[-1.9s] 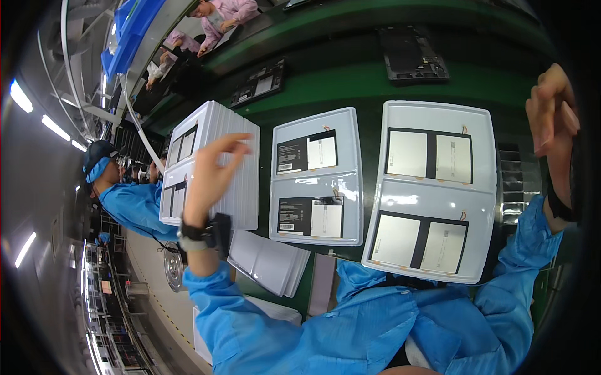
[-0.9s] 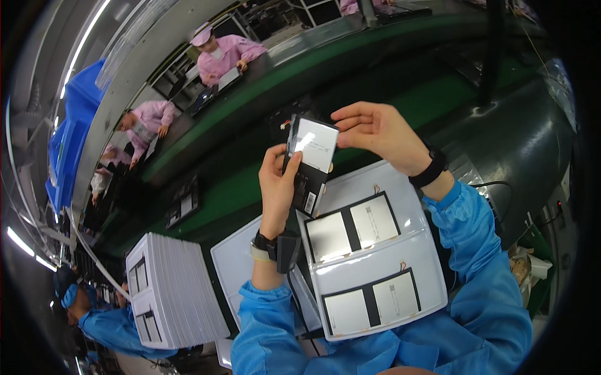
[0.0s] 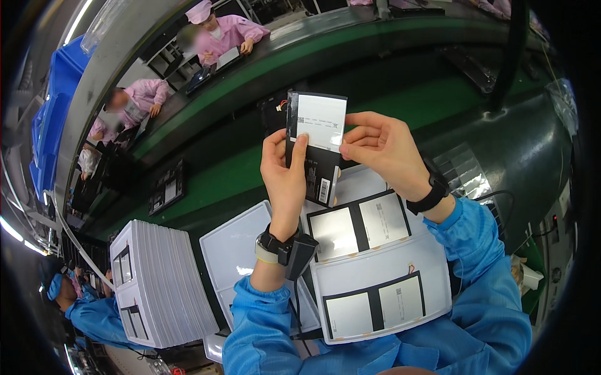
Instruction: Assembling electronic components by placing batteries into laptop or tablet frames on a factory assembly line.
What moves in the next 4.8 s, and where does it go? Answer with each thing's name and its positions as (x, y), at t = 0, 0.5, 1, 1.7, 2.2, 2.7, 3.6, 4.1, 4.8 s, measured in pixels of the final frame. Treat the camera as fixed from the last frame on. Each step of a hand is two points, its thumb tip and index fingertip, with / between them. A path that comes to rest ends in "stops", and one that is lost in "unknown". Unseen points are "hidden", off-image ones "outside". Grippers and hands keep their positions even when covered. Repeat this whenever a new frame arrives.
black and silver flat battery: (315, 145) (307, 147) (305, 150) (275, 148) (230, 155) (307, 122) (245, 118) (290, 115) (326, 98)
tan backing paper strips: hidden (327, 134) (320, 154) (321, 174) (570, 212) (479, 203) (511, 284) hidden hidden
left hand: (305, 137)/(290, 131) (321, 151)/(318, 126) (310, 145)/(303, 120) (266, 137)/(287, 112) (209, 145)/(233, 150) (294, 95)/(312, 125) (236, 103)/(245, 107) (308, 127)/(270, 103) (323, 113)/(290, 73)
right hand: (346, 148)/(342, 125) (352, 139)/(344, 121) (337, 164)/(331, 143) (346, 176)/(338, 149) (570, 223)/(570, 213) (487, 213)/(487, 208) (528, 282)/(525, 282) (553, 190)/(550, 188) (349, 67)/(350, 64)

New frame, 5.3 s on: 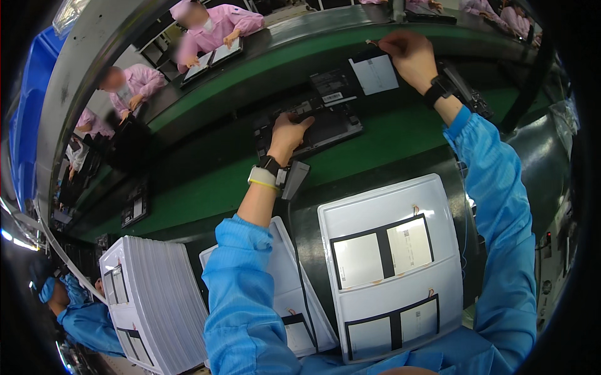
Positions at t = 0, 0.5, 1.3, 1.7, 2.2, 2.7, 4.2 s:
black and silver flat battery: (355, 80) (316, 114) (290, 139) (286, 141) (279, 144) (271, 142) (227, 180)
black and silver flat battery: (294, 334) (294, 334) (294, 334) (294, 334) (294, 334) (294, 334) (349, 160)
black tablet frame: (312, 126) (305, 137) (290, 134) (285, 137) (276, 139) (269, 139) (228, 173)
left hand: (311, 118)/(298, 119) (302, 121)/(301, 121) (277, 168)/(262, 123) (273, 167)/(260, 128) (282, 166)/(257, 135) (270, 161)/(245, 147) (345, 158)/(337, 143)
right hand: (386, 45)/(383, 42) (342, 80)/(339, 79) (310, 110)/(312, 108) (316, 150)/(306, 106) (304, 161)/(290, 126) (299, 148)/(293, 125) (401, 134)/(391, 121)

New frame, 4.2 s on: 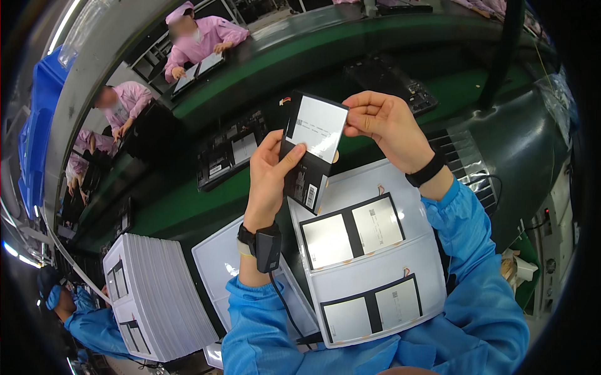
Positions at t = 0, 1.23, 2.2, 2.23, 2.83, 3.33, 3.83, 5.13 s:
black and silver flat battery: (313, 150) (290, 138) (266, 146) (267, 148) (248, 152) (286, 147) (379, 161) (416, 132)
tan backing paper strips: hidden (318, 149) (302, 163) (301, 165) (544, 205) (506, 265) hidden hidden
black tablet frame: (391, 84) (391, 84) (391, 84) (391, 84) (391, 84) (391, 84) (391, 84) (336, 124)
left hand: (304, 147)/(298, 135) (297, 133)/(284, 123) (255, 141)/(265, 119) (254, 142)/(268, 118) (211, 137)/(269, 108) (301, 149)/(320, 119) (386, 194)/(380, 125) (307, 127)/(278, 128)
right hand: (349, 118)/(341, 109) (330, 145)/(326, 131) (315, 189)/(314, 181) (317, 189)/(316, 180) (551, 214)/(550, 207) (532, 237)/(526, 238) (417, 131)/(417, 118) (442, 99)/(445, 96)

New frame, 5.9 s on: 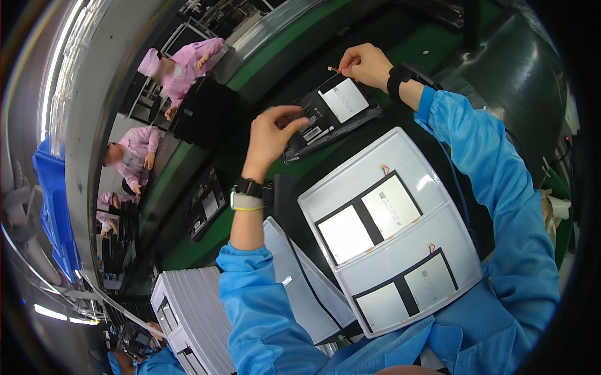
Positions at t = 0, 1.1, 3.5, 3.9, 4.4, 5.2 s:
black and silver flat battery: (329, 112) (316, 130) hidden hidden (254, 163) (254, 163)
white two-compartment plastic tray: (300, 286) (300, 286) outside outside (302, 345) (297, 342)
black tablet frame: (331, 122) (313, 124) hidden hidden (251, 164) (251, 164)
left hand: (306, 126)/(300, 114) (303, 162)/(288, 125) outside outside (296, 344)/(288, 345) (322, 356)/(320, 363)
right hand: (346, 71)/(344, 69) (349, 140)/(332, 96) unknown

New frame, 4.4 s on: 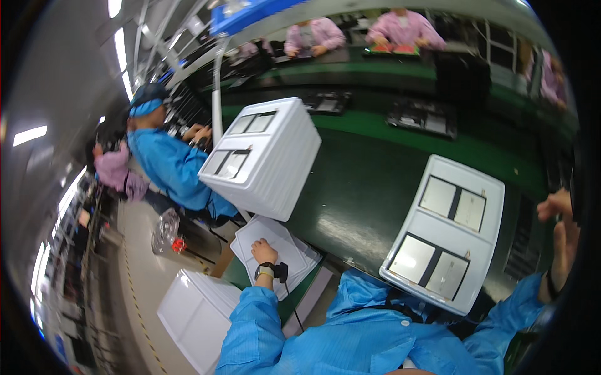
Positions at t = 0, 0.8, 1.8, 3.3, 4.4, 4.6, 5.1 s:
white two-compartment plastic tray: (272, 255) (277, 247) (290, 257) (198, 311) (203, 321) stops
short stack of empty white trays: (282, 262) (277, 253) (293, 263) (207, 317) (210, 321) stops
left hand: (271, 249)/(266, 243) (275, 276)/(263, 279) (278, 282)/(283, 285) (184, 345)/(178, 344) (186, 345)/(182, 349) (189, 343)/(182, 347) (201, 348)/(187, 352)

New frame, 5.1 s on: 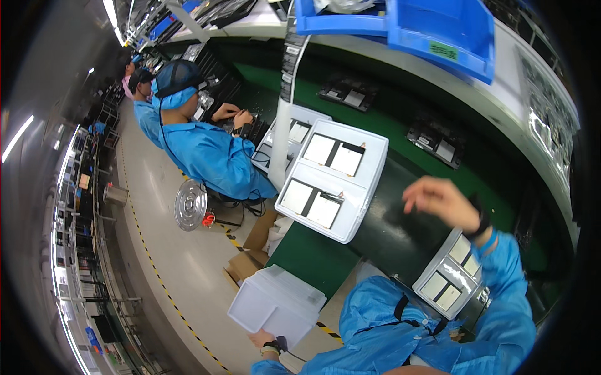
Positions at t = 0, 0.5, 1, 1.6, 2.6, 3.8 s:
white tray with two batteries: (293, 136) (293, 136) (292, 143) (297, 150) (328, 109) (426, 133)
left hand: (258, 327)/(245, 332) (281, 205)/(285, 203) (291, 190)/(294, 190) (286, 196)/(291, 194) (292, 156)/(295, 155) (303, 170)/(302, 165)
right hand: (417, 203)/(406, 200) (353, 108)/(353, 112) (329, 117)/(334, 118) (314, 128)/(329, 129) (357, 108)/(363, 109) (453, 170)/(460, 165)

